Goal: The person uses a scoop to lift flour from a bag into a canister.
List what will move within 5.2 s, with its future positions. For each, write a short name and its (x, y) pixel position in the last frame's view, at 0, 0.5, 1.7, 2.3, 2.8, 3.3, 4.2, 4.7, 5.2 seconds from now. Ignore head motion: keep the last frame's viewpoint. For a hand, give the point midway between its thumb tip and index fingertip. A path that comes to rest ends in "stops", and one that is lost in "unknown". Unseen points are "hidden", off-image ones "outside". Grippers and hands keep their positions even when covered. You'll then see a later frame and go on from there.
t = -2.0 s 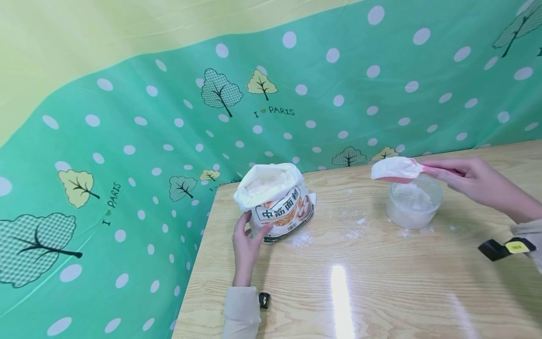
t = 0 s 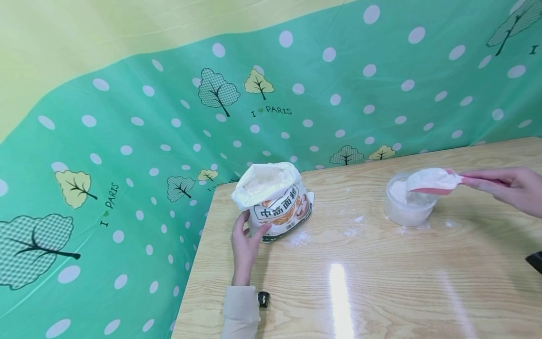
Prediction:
right hand: (469, 178) (469, 177) (466, 178) (460, 175) (456, 175) stops

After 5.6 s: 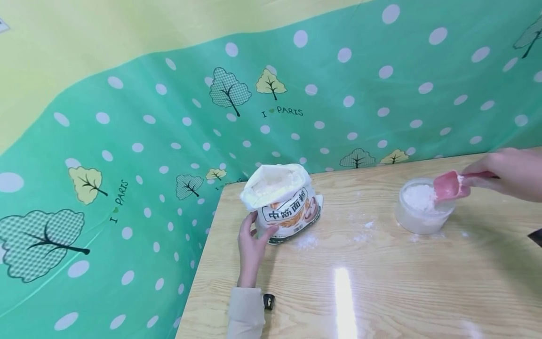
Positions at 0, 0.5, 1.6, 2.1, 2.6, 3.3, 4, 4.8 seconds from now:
pink plastic scoop: (458, 185) (459, 181) (444, 183) (432, 185) (419, 187) (394, 201) (372, 215) (362, 221)
right hand: (470, 182) (470, 178) (459, 181) (445, 185) (434, 187) (405, 204) (381, 217) (367, 223)

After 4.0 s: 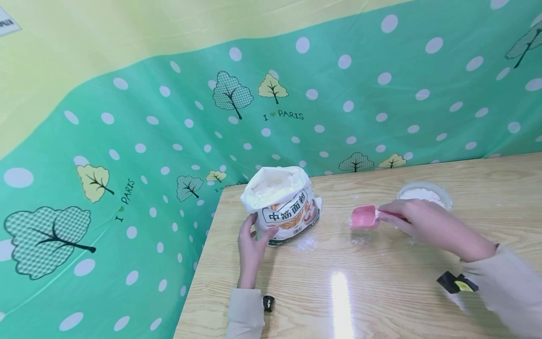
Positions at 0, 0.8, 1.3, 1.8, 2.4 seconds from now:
pink plastic scoop: (371, 217) (361, 223) (358, 226) stops
right hand: (379, 219) (366, 225) (363, 230) (365, 235) (364, 237)

